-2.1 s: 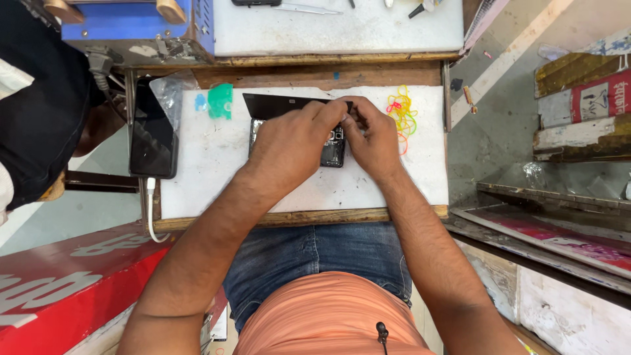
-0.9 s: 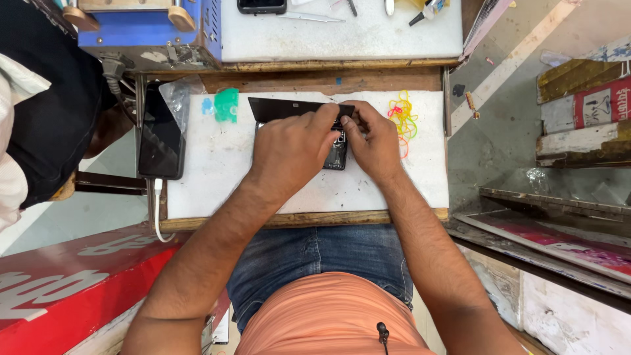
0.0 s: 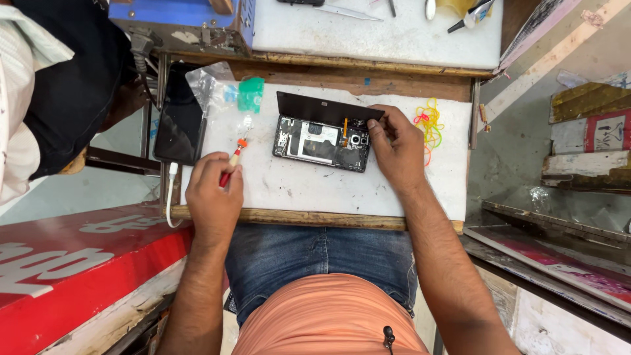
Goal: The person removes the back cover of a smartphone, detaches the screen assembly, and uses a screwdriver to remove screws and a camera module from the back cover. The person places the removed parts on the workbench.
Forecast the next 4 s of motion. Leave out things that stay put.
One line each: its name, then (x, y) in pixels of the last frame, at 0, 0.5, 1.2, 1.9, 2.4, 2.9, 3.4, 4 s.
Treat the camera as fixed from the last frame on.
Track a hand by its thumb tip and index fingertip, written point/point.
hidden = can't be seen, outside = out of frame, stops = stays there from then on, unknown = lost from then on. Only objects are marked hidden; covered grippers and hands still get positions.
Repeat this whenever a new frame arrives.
black phone back cover with orange flex cable: (328, 109) (335, 101) (334, 115) (338, 115) (338, 113) (341, 117) stops
left hand: (239, 168)/(229, 167) (303, 98)/(294, 61) (294, 103)/(295, 98) (298, 101)/(299, 97) (299, 100)/(300, 97) (300, 103)/(302, 98) (301, 108)/(302, 102) (302, 109)/(304, 103)
right hand: (371, 121)/(371, 111) (381, 122)/(383, 107) (364, 156)/(360, 147) (361, 152)/(360, 144) (361, 155)/(363, 146) (342, 184)/(344, 176) (288, 180)/(287, 172) (360, 158)/(362, 150)

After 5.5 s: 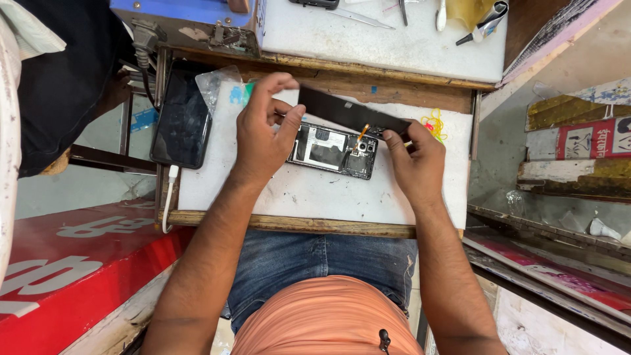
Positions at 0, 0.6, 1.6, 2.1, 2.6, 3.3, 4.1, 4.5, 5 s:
black phone back cover with orange flex cable: (353, 114) (377, 112) (345, 196) (344, 174) (347, 168) (347, 167) (348, 173) (352, 170) (329, 175)
opened smartphone body: (331, 150) (333, 154) (316, 125) stops
left hand: (299, 106)/(290, 83) (317, 174)/(325, 131) (352, 187)/(351, 167) (336, 160)/(338, 149) (338, 160)/(338, 147) (341, 160)/(341, 146) (339, 161)/(361, 137) (338, 170)/(359, 143) (241, 168)/(224, 159)
right hand: (386, 132)/(391, 128) (421, 141)/(410, 129) (373, 151)/(357, 149) (376, 151)/(378, 131) (356, 154)/(362, 142) (354, 149)/(375, 133) (415, 151)/(409, 139) (427, 142)/(421, 134) (381, 181)/(384, 163)

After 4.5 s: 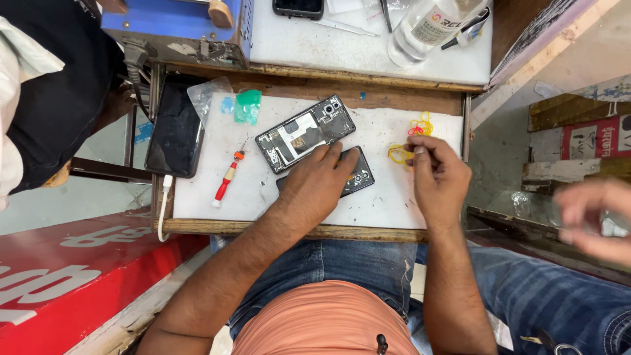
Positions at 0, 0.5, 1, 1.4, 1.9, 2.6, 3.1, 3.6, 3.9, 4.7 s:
black phone back cover with orange flex cable: (347, 176) (325, 181) (323, 182) (331, 172) (327, 175) (335, 177) stops
red precision screwdriver: (229, 175) (232, 170) (267, 182) (330, 174) (338, 170) (214, 164) (186, 154) (284, 182) (343, 178) hidden
left hand: (333, 176)/(353, 148) (237, 176)/(221, 168) (273, 185)/(267, 175) (335, 183)/(328, 148) (343, 177)/(337, 146) (220, 161)/(184, 140) (195, 149)/(159, 132) (294, 180)/(273, 154) (351, 185)/(343, 159) (360, 194)/(378, 178)
right hand: (420, 145)/(414, 138) (376, 185)/(379, 167) (358, 193)/(356, 178) (350, 178)/(351, 168) (351, 164)/(354, 155) (260, 180)/(262, 166) (261, 165)/(254, 160) (400, 166)/(394, 156) (370, 193)/(370, 178) (367, 194)/(369, 174)

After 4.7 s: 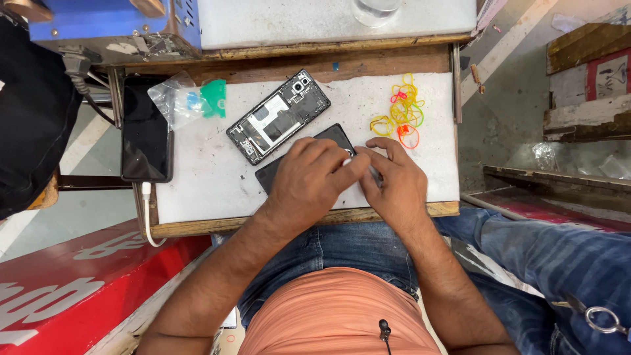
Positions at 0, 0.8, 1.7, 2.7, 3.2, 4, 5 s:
red precision screwdriver: hidden (345, 163) hidden (202, 150) (182, 151) (188, 144) (334, 140)
left hand: (350, 173)/(365, 155) (348, 171)/(362, 157) (341, 165)/(362, 146) (218, 152)/(171, 121) (191, 151)/(189, 141) (198, 143)/(193, 136) (348, 149)/(337, 117)

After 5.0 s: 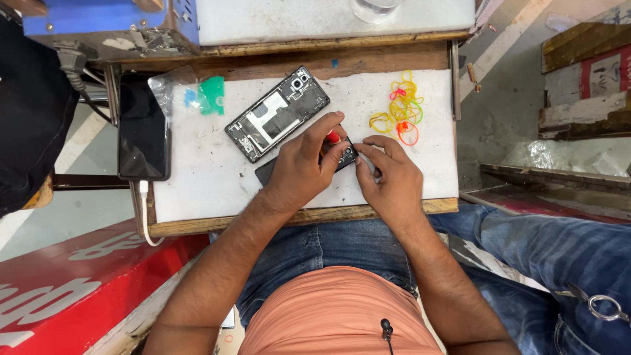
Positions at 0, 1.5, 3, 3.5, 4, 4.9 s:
black phone back cover with orange flex cable: (308, 163) (307, 163) (309, 162) (327, 158) (314, 162) (310, 163)
red precision screwdriver: (333, 137) hidden hidden (317, 126) (189, 142) (199, 165)
left hand: (347, 146)/(337, 115) (355, 148)/(367, 118) (356, 145)/(372, 115) (340, 131)/(321, 97) (206, 139)/(200, 129) (211, 169)/(193, 164)

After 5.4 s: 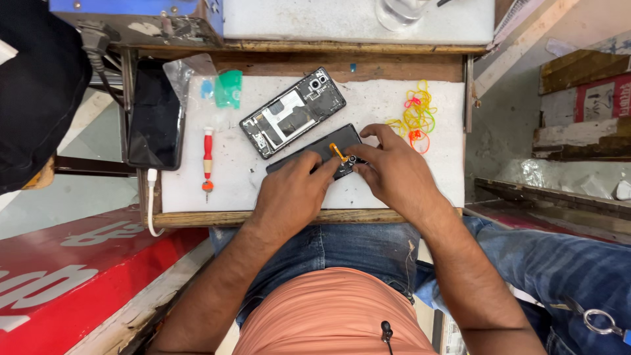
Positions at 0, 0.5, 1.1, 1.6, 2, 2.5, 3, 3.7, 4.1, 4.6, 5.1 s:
small black camera module bracket: hidden hidden hidden hidden (367, 152) (379, 161) (264, 183) (227, 171) stops
left hand: (331, 182)/(337, 160) (324, 172)/(334, 148) (324, 171)/(336, 147) (326, 170)/(338, 147) (328, 168)/(337, 149) (330, 175)/(337, 154) (258, 180)/(257, 173) (328, 172)/(342, 156) (335, 164)/(348, 153) (335, 164)/(345, 152) (327, 173)/(336, 166)
right hand: (357, 170)/(349, 150) (355, 170)/(348, 148) (359, 163)/(352, 150) (361, 166)/(356, 153) (366, 163)/(363, 155) (383, 161)/(383, 153) (310, 197)/(307, 173) (461, 289)/(442, 280) (472, 280)/(451, 272) (477, 273)/(455, 267) (480, 280)/(458, 278)

